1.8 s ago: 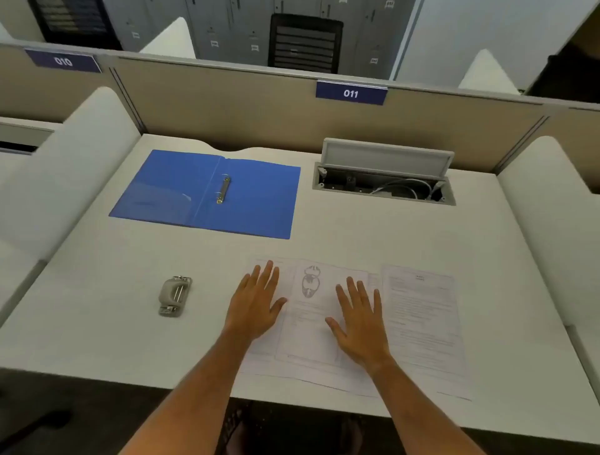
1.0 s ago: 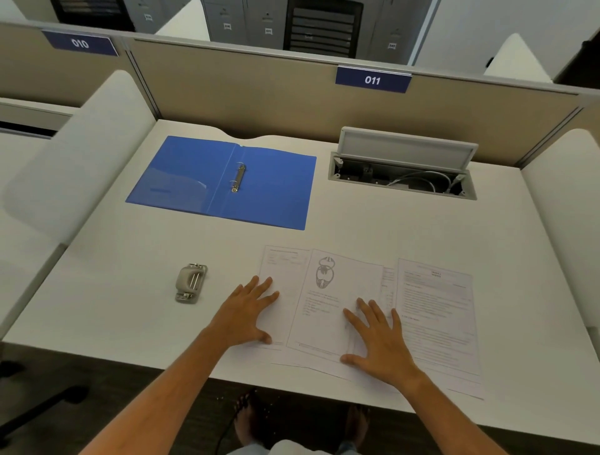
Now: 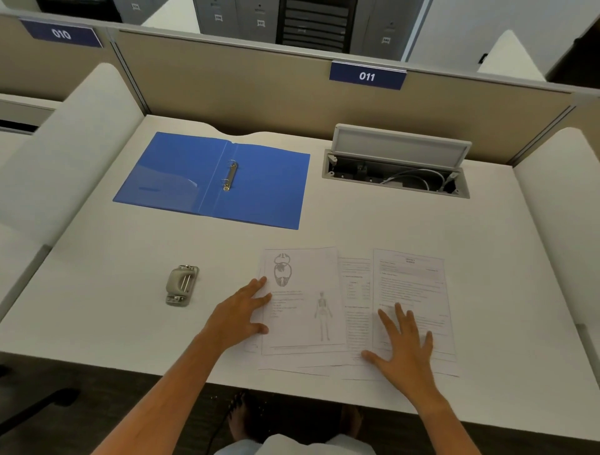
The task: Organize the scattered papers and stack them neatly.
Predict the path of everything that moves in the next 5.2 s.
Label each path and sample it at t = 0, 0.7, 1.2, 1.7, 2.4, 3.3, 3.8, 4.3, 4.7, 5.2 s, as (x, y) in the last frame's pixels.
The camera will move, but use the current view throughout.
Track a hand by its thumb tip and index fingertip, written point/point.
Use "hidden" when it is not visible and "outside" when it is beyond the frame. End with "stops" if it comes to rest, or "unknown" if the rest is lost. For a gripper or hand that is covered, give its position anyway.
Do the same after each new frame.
stack of printed papers: (302, 305) (299, 306) (276, 308) (303, 310) (304, 310) (292, 311) (293, 311) (298, 312) (298, 312) (293, 308)
printed sheet with paragraphs: (413, 308) (416, 321) (326, 311) (302, 312) (318, 314) (303, 317) (303, 318) (309, 319) (306, 317) (296, 313)
printed sheet with two-column list: (359, 310) (359, 310) (359, 310) (359, 310) (395, 340) (412, 342) (412, 342) (403, 337) (404, 338) (391, 306)
left hand: (269, 327)/(269, 290) (265, 327)/(269, 288) (267, 324)/(268, 290) (276, 326)/(273, 284) (268, 330)/(271, 292) (258, 334)/(260, 295) (259, 335)/(261, 295) (275, 318)/(238, 288) (276, 322)/(242, 298) (271, 320)/(244, 297)
right hand: (361, 352)/(383, 310) (372, 339)/(376, 326) (285, 339)/(296, 318) (322, 328)/(324, 305) (379, 359)/(388, 319) (374, 340)/(410, 314) (385, 340)/(431, 331) (388, 340)/(430, 340) (411, 353)/(430, 346) (407, 315)/(412, 304)

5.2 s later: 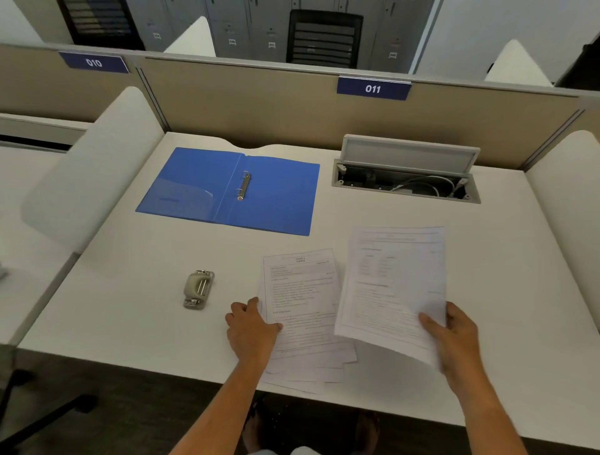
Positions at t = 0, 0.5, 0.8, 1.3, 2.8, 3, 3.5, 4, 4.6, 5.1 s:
stack of printed papers: (305, 311) (316, 314) (312, 316) (314, 320) (346, 301) (349, 280) (341, 283) (312, 252) (350, 271) (350, 280)
printed sheet with two-column list: (394, 291) (321, 316) (313, 316) (314, 319) hidden hidden hidden hidden hidden hidden
left hand: (283, 323)/(257, 301) (278, 305)/(254, 302) (291, 311)/(271, 306) (303, 319)/(270, 301) (311, 300)/(307, 295) (315, 288)/(311, 286) (317, 294)/(313, 300) (301, 274)/(294, 260) (288, 258)/(284, 247) (294, 287)/(290, 285)
right hand: (418, 317)/(423, 306) (344, 324)/(364, 312) (330, 322)/(354, 309) (331, 319)/(348, 324) (353, 300)/(361, 287) (365, 290)/(375, 276) (361, 301)/(362, 298) (371, 307)/(374, 291) (408, 287)/(409, 289) (401, 301)/(399, 293)

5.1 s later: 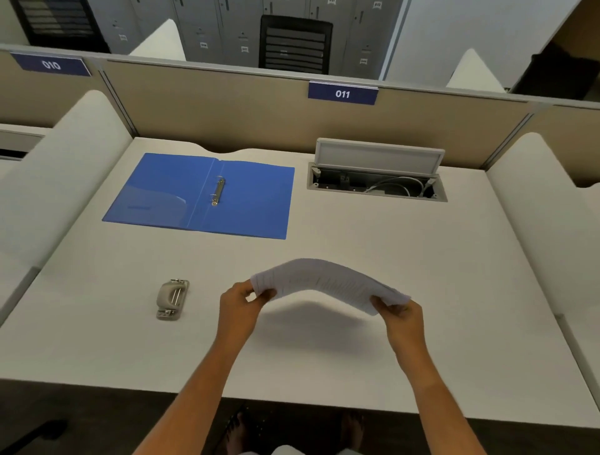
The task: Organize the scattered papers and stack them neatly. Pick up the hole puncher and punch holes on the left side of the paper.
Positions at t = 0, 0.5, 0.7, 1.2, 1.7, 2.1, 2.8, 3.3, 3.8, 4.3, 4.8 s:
stack of printed papers: (325, 281) (330, 297) (320, 287) (321, 288) (313, 281) (323, 285) (302, 286) (304, 291) (307, 299) (308, 299) (306, 307)
grey hole puncher: (172, 299) (172, 299) (172, 299) (172, 299) (172, 299) (172, 299) (173, 280) (226, 273) (239, 284) (242, 290) (247, 292)
left hand: (271, 291)/(266, 290) (272, 297)/(271, 296) (271, 294)/(268, 290) (264, 289)/(265, 279) (266, 251)/(268, 251) (189, 234)/(193, 238) (184, 278)/(174, 291) (227, 268)/(230, 261) (239, 276)/(244, 269) (244, 279)/(249, 273) (250, 281)/(254, 276)
right hand: (375, 299)/(373, 291) (372, 303)/(371, 300) (369, 301)/(368, 295) (370, 303)/(370, 291) (340, 265)/(336, 244) (346, 269)/(346, 270) (319, 276)/(318, 272) (324, 277)/(324, 270) (332, 284)/(331, 278) (334, 282)/(334, 279) (331, 288)/(332, 281)

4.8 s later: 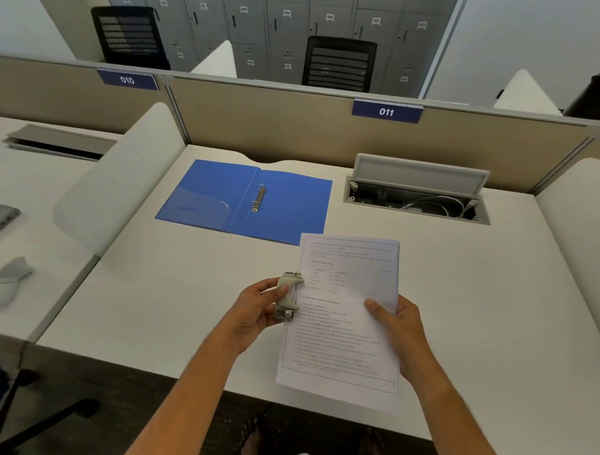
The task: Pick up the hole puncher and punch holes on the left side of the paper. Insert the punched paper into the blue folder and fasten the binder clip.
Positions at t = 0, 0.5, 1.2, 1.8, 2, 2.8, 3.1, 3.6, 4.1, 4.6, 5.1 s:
stack of printed papers: (341, 317) (341, 316) (342, 316) (340, 319) (338, 320) (350, 302) (349, 300) (342, 305) (360, 291) (346, 280) (348, 267)
grey hole puncher: (289, 296) (287, 294) (289, 296) (287, 295) (288, 297) (258, 289) (252, 309) (246, 313) (207, 317) stops
blue ring binder folder: (247, 201) (247, 201) (247, 201) (247, 201) (247, 201) (247, 201) (247, 201) (247, 201) (247, 201) (250, 197) (260, 222)
left hand: (289, 286)/(292, 281) (287, 286)/(290, 280) (289, 288)/(292, 283) (287, 288)/(289, 281) (287, 289)/(290, 283) (257, 281)/(260, 277) (261, 304)/(254, 298) (247, 307)/(243, 305) (196, 317)/(198, 314) (255, 207)/(243, 197) (283, 241)/(268, 227)
right hand: (367, 300)/(368, 294) (368, 299)/(368, 292) (369, 301)/(369, 294) (367, 303)/(367, 296) (365, 302)/(366, 296) (372, 292)/(372, 286) (374, 288)/(374, 283) (366, 297)/(367, 292) (381, 281)/(380, 279) (367, 276)/(370, 274) (368, 259)/(371, 255)

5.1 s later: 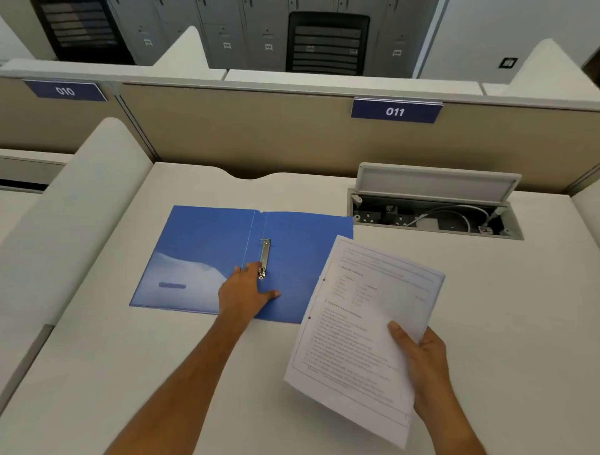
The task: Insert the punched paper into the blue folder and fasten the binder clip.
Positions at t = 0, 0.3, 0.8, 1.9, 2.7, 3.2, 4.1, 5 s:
stack of printed papers: (366, 333) (384, 349) (447, 397) (460, 412) (432, 372) (439, 381) (433, 368) (437, 370)
blue ring binder folder: (248, 263) (289, 304) (344, 348) (355, 353) (356, 353) (354, 353) (352, 353) (358, 355)
left hand: (279, 289)/(260, 270) (300, 322)/(296, 322) (359, 365)/(361, 367) (381, 374)/(379, 366) (266, 366)/(263, 356) (271, 370)/(265, 356) (277, 372)/(267, 350) (382, 370)/(372, 361)
right hand: (392, 323)/(394, 315) (412, 342)/(411, 332) (483, 394)/(479, 380) (500, 410)/(496, 396) (464, 359)/(462, 350) (471, 363)/(466, 363) (461, 350)/(459, 339) (464, 350)/(462, 339)

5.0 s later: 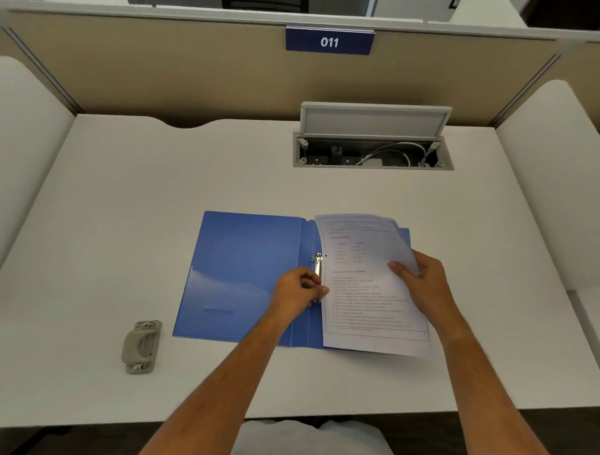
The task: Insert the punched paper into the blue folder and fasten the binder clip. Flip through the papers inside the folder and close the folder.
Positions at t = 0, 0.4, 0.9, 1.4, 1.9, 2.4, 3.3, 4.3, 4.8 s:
left hand: (325, 290)/(317, 284) (325, 290)/(315, 283) (325, 290)/(319, 285) (322, 255)/(321, 252) (325, 257)/(324, 255) (309, 258)/(309, 256) (312, 259)/(310, 259) (224, 302)/(186, 287) (227, 303)/(191, 292)
right hand: (391, 261)/(391, 254) (392, 262)/(391, 255) (392, 261)/(391, 253) (390, 261)/(390, 252) (393, 263)/(394, 257) (379, 266)/(383, 253) (322, 259)/(322, 258) (400, 307)/(406, 309) (402, 290)/(407, 293)

